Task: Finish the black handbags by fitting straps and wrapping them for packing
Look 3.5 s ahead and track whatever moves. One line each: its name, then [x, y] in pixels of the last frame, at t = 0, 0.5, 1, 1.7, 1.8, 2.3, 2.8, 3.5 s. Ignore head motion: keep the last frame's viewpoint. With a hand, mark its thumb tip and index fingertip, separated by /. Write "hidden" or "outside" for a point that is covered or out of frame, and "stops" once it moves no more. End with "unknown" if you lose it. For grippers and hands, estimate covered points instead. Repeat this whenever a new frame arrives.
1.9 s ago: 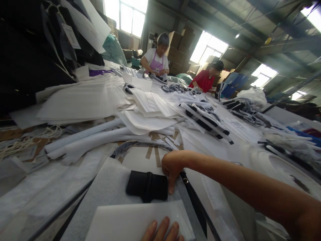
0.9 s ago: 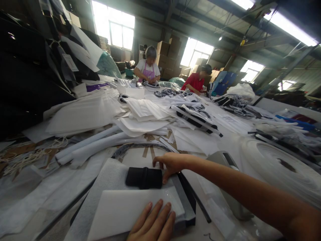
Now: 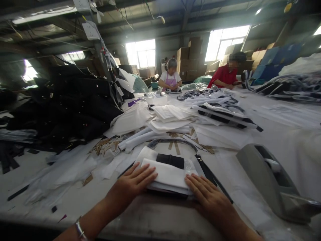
black handbag wrapped in white foam: [168, 173] [170, 171] [171, 168] [179, 170] [179, 170] [179, 171] [177, 162] [173, 160]
left hand: [147, 182]/[158, 175] [147, 182]/[157, 177] [149, 184]/[157, 175] [158, 194]/[169, 184] [156, 195]/[171, 186] [160, 195]/[168, 182] [155, 183]/[160, 168] [154, 182]/[157, 166]
right hand: [197, 193]/[185, 180] [182, 211]/[178, 207] [160, 209]/[162, 199] [176, 214]/[174, 201] [180, 220]/[176, 205] [253, 213]/[250, 200] outside/[198, 240] [194, 198]/[187, 187]

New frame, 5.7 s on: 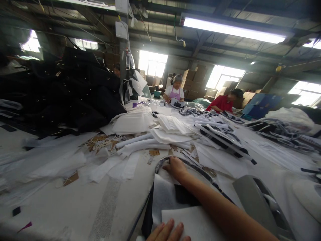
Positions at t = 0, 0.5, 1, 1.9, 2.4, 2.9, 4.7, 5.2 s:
black handbag wrapped in white foam: hidden hidden [190, 219] [191, 217] [197, 218] [198, 220] [199, 216] [199, 215]
thin white foam strip: [166, 167] [167, 168] [168, 168] [173, 166] [173, 215] [176, 226] outside outside
right hand: [165, 165]/[168, 162] [167, 165]/[170, 164] [167, 163]/[167, 163] [172, 166]/[169, 166] outside outside outside unknown

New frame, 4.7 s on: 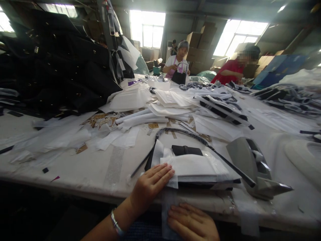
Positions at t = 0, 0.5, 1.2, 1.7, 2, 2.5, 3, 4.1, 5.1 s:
thin white foam strip: [170, 197] [169, 197] [182, 185] [181, 175] [179, 176] [172, 199] [169, 173] [173, 169] hidden
left hand: [165, 182]/[174, 174] [165, 181]/[174, 172] [166, 183]/[175, 176] [166, 185]/[177, 178] [166, 186]/[176, 178] [167, 187]/[177, 179] [168, 184]/[172, 181] [165, 179]/[170, 177] unknown

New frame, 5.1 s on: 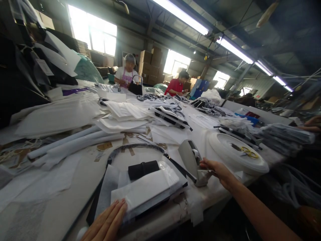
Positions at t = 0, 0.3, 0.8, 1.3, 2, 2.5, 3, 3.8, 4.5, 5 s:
black handbag wrapped in white foam: hidden hidden hidden [145, 185] [135, 188] [131, 190] [135, 184] [136, 186] stops
thin white foam strip: hidden hidden hidden [127, 193] [119, 197] [120, 200] [122, 197] [119, 194] stops
piece of clear tape: [199, 161] [204, 161] [207, 177] [195, 192] [122, 196] [125, 199] [126, 196] [125, 185] [123, 190] [119, 191]
right hand: [203, 158]/[200, 162] [209, 157]/[208, 158] [213, 182]/[212, 181] [202, 198]/[197, 195] [126, 195]/[128, 198] [119, 214]/[125, 196] [123, 203]/[127, 184] [121, 184]/[126, 173] [119, 199]/[115, 172] [117, 186]/[110, 162]

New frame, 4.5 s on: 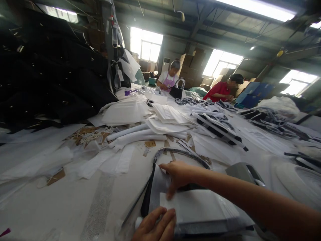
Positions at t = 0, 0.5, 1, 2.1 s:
left hand: [169, 227]/[173, 219] [169, 233]/[175, 220] [167, 230]/[174, 218] [168, 154]/[163, 163]
right hand: [168, 205]/[161, 173] [167, 190]/[159, 162] [168, 191]/[158, 164] [223, 214]/[220, 195]

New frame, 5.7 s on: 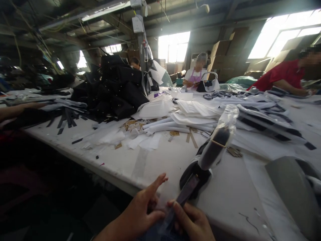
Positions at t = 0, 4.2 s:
left hand: [163, 212]/[164, 175] [287, 80]/[264, 106]

